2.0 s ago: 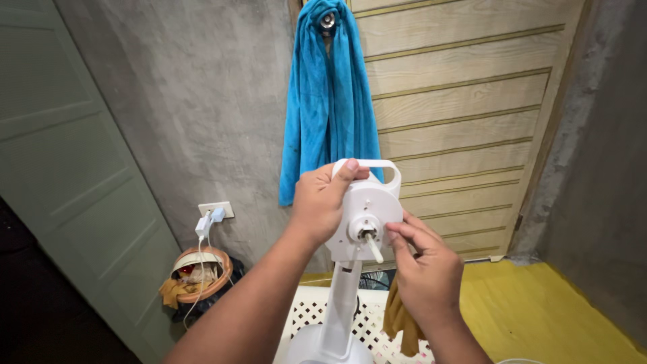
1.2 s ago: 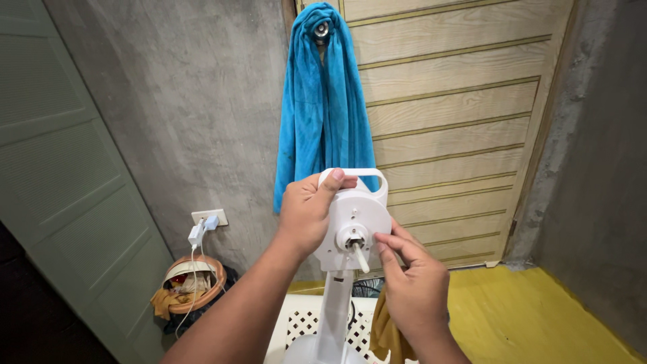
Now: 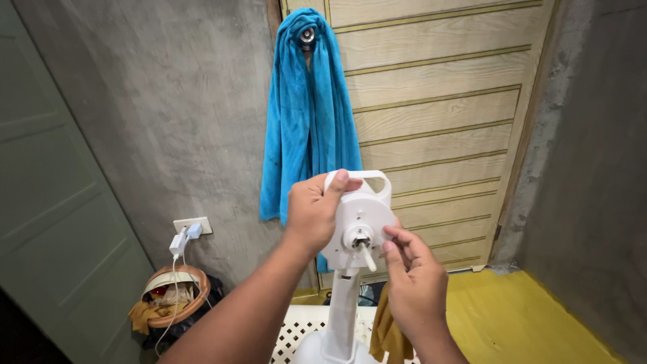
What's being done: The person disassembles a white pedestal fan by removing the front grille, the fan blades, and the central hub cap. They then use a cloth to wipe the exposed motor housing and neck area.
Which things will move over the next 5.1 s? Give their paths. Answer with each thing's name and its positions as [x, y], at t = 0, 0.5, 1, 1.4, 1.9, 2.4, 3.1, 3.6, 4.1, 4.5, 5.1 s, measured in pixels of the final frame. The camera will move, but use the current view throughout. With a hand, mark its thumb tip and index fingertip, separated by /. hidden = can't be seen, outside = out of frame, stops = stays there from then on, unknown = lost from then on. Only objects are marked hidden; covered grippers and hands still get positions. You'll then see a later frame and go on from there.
mustard yellow cloth: [388, 328] [396, 334] [394, 331] [396, 333] [394, 329] [399, 333] [397, 331] [397, 334] [400, 334] stops

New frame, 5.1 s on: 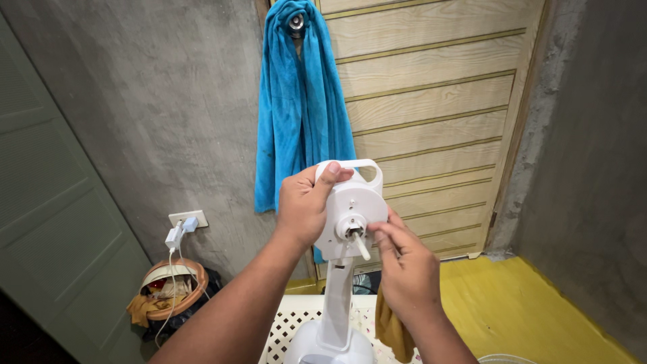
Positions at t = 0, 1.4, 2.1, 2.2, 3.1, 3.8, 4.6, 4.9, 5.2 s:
mustard yellow cloth: [391, 326] [380, 318] [376, 315] [381, 318] [373, 309] [372, 314] [376, 316] [376, 314] [380, 318]
right hand: [380, 233]/[373, 228] [376, 228]/[382, 209] [376, 228]/[382, 214] stops

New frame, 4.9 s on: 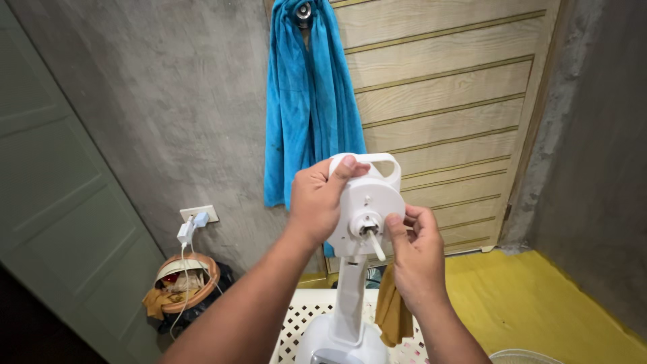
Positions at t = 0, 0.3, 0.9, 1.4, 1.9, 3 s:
mustard yellow cloth: [392, 308] [396, 313] [394, 309] [415, 308] [371, 266] [406, 282]
right hand: [392, 216]/[395, 209] [390, 219]/[394, 208] [398, 224]/[395, 210] [436, 231]/[426, 225] [387, 228]/[402, 212] [405, 218]/[401, 223]

